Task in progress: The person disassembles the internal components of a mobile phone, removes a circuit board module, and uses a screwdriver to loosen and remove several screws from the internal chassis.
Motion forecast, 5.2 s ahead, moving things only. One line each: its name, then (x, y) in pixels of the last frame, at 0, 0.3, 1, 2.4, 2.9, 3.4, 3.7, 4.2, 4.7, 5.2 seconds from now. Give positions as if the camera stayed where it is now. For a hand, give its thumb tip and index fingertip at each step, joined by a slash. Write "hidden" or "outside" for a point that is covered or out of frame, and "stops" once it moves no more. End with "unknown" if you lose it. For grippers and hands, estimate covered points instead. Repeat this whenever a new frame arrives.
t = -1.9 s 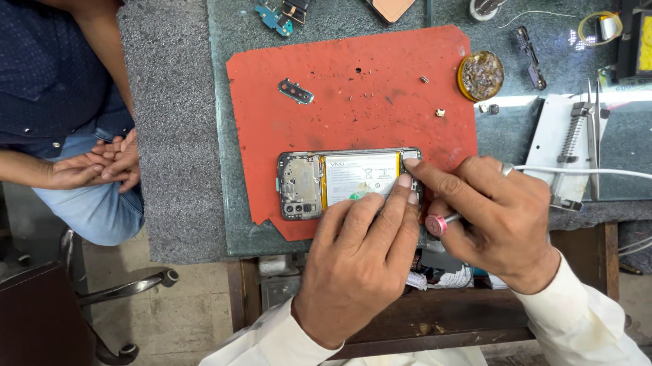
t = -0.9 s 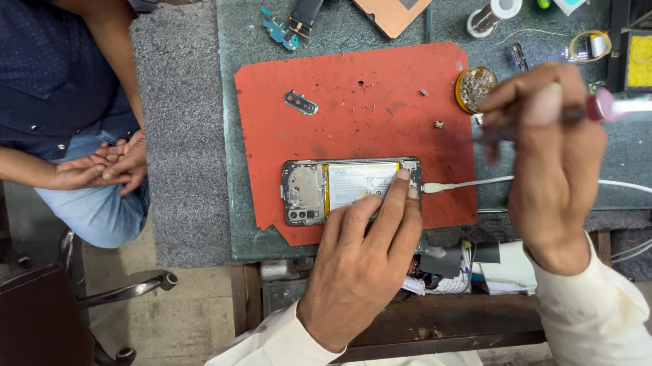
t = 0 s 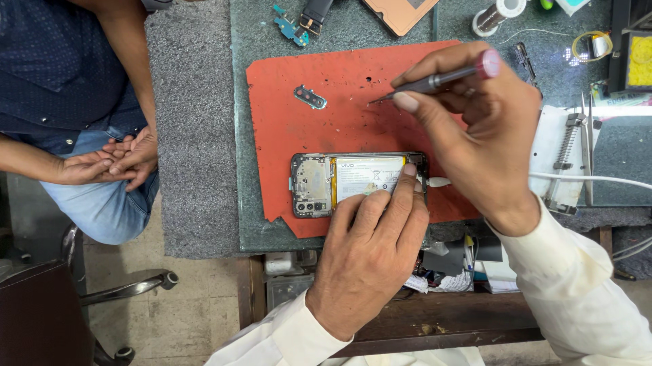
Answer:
precision screwdriver with pink cap: (436, 81) (509, 132) (489, 162) (460, 160) (452, 147) (476, 136) (486, 148) (482, 153) (475, 153) (462, 152)
left hand: (405, 220)/(412, 191) (405, 220)/(415, 194) (426, 223)/(417, 193) stops
right hand: (404, 99)/(425, 73) (479, 131)/(533, 104) (465, 162)/(525, 147) (448, 162)/(485, 141) (430, 156)/(466, 107) (449, 149)/(512, 94) (460, 149)/(519, 101) (453, 154)/(510, 109) (450, 157)/(501, 117) (460, 162)/(467, 120)

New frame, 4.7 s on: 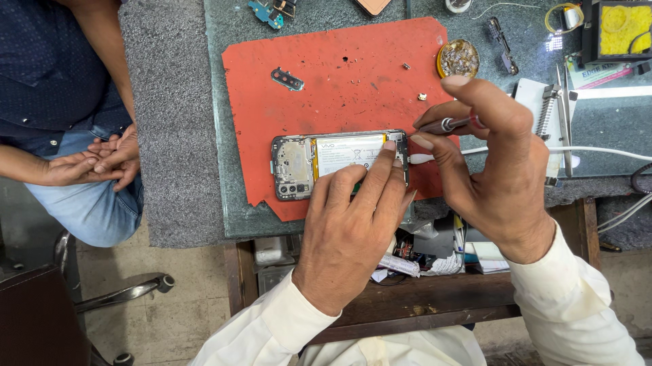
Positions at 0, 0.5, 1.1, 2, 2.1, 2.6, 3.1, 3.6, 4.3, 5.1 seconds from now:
precision screwdriver with pink cap: (447, 125) (433, 124) (456, 136) (506, 124) (514, 122) (493, 119) (514, 108) (529, 109) (534, 110) (489, 167)
left hand: (409, 199)/(398, 167) (407, 198)/(396, 168) (409, 201)/(398, 165) (424, 208)/(415, 125) (426, 210)/(425, 123) (427, 216)/(444, 117) (417, 213)/(450, 111) (421, 206)/(459, 100) (431, 205)/(461, 91) (376, 137)/(375, 44)
right hand: (426, 133)/(464, 84) (435, 135)/(432, 89) (449, 130)/(450, 90) (475, 133)/(556, 82) (481, 131)/(569, 80) (464, 130)/(484, 99) (485, 117)/(501, 105) (493, 117)/(517, 100) (501, 121)/(519, 109) (488, 155)/(472, 148)

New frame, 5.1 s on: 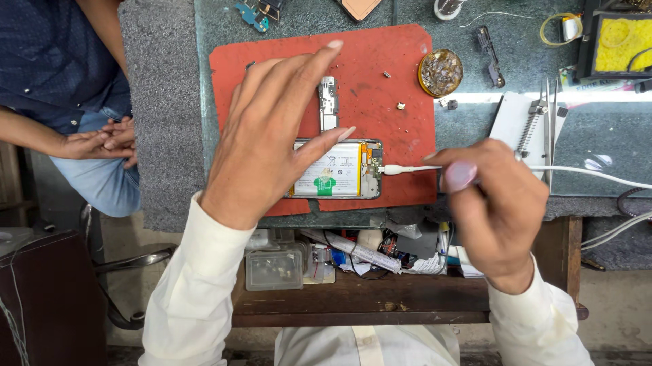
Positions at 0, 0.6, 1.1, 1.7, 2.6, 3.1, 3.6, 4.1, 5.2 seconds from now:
precision screwdriver with pink cap: (453, 179) (491, 197) (448, 171) (444, 173) (443, 173) (443, 172) (443, 172) (444, 169) (438, 175)
left hand: (342, 139)/(330, 47) (347, 190)/(359, 167) (350, 185)/(355, 165) (345, 179)/(352, 158) (338, 180)/(347, 157) (337, 178)/(344, 158) (336, 181)/(343, 160) (329, 182)/(340, 158) (330, 181)/(341, 157)
right hand: (454, 166)/(438, 157) (518, 181)/(466, 170) (413, 169)/(429, 156) (411, 170)/(428, 157) (408, 170)/(425, 157) (408, 170)/(425, 157) (406, 167)/(425, 156) (407, 166)/(425, 155) (403, 169)/(420, 160)

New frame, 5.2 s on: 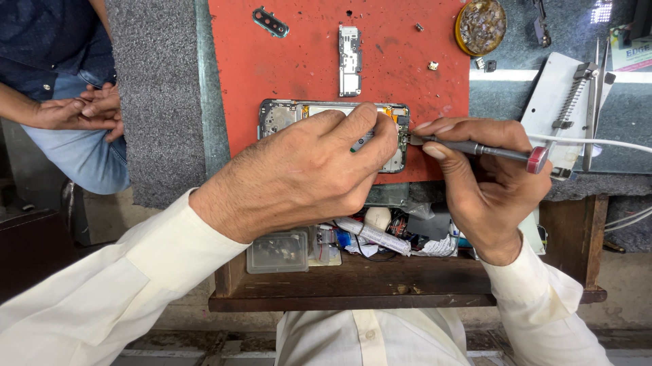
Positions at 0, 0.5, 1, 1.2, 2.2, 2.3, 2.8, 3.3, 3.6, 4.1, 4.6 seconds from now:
precision screwdriver with pink cap: (476, 148) (505, 147) (501, 153) (504, 151) (427, 179) (432, 184) (426, 178) (432, 174) (430, 172) (423, 172) (438, 168)
left hand: (349, 153)/(362, 125) (371, 150)/(383, 120) (373, 150)/(375, 132) (375, 154)/(376, 126) (378, 172)/(386, 124) (379, 171)/(387, 125) (380, 172)/(386, 127) (380, 171)/(387, 126) (380, 172)/(392, 132) (363, 159)/(365, 119) (343, 81)/(344, 8)
right hand: (433, 140)/(456, 131) (463, 138)/(485, 127) (457, 145)/(481, 134) (473, 145)/(481, 134) (414, 171)/(409, 113) (422, 170)/(410, 115) (414, 170)/(401, 107) (422, 171)/(402, 112) (414, 169)/(400, 108) (419, 160)/(397, 108) (431, 148)/(416, 98)

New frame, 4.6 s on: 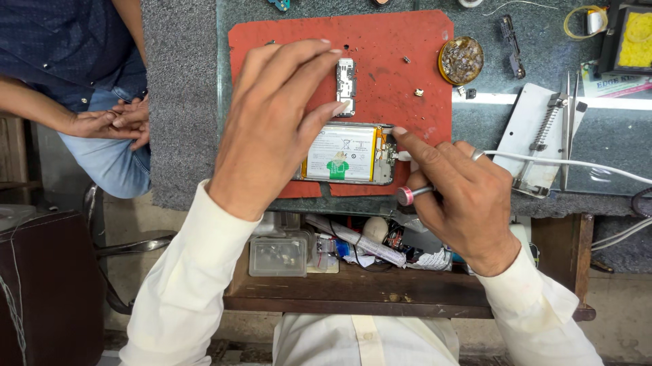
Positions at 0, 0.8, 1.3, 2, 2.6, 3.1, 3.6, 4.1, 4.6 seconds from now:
precision screwdriver with pink cap: (422, 190) (415, 200) (464, 201) (464, 200) (454, 210) (463, 201) (455, 202) (422, 231) (412, 234)
silver and black phone speaker module: (345, 87) (349, 86) (342, 92) (351, 85) (385, 121) (390, 156) (386, 154) stops
left hand: (336, 111)/(335, 53) (352, 111)/(347, 55) (347, 92)/(332, 53) (332, 90)/(325, 81) (364, 154)/(376, 150) (382, 142)/(390, 123) (388, 137)/(387, 124) (378, 145)/(384, 118) (361, 187)/(374, 146)
right hand: (417, 171)/(401, 127) (410, 186)/(388, 147) (443, 152)/(439, 126) (435, 153)/(436, 133) (415, 160)/(436, 134) (426, 153)/(440, 125) (421, 152)/(424, 141) (390, 193)/(383, 172) (387, 193)/(383, 167)

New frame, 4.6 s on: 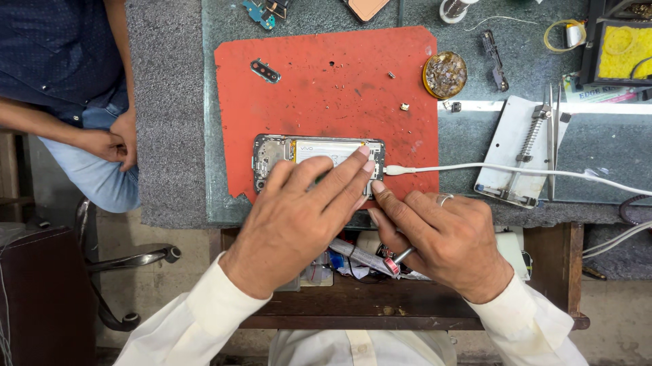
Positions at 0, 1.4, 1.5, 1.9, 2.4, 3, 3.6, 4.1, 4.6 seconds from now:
precision screwdriver with pink cap: (407, 252) (499, 113) (491, 115) (477, 119) (480, 121) (455, 151) (452, 150) (453, 153) (456, 158)
left hand: (354, 206)/(367, 166) (384, 209)/(365, 179) (383, 207)/(366, 179) (365, 205)/(369, 181) (365, 204)/(368, 179) (368, 201)/(371, 180) (368, 202)/(372, 180) (366, 202)/(371, 180) (365, 203)/(373, 166)
right hand: (381, 211)/(377, 185) (448, 127)/(529, 88) (445, 123)/(539, 86) (437, 127)/(518, 86) (435, 128)/(523, 89) (422, 152)/(485, 136) (418, 150)/(482, 129) (419, 153)/(481, 135) (421, 157)/(486, 145)

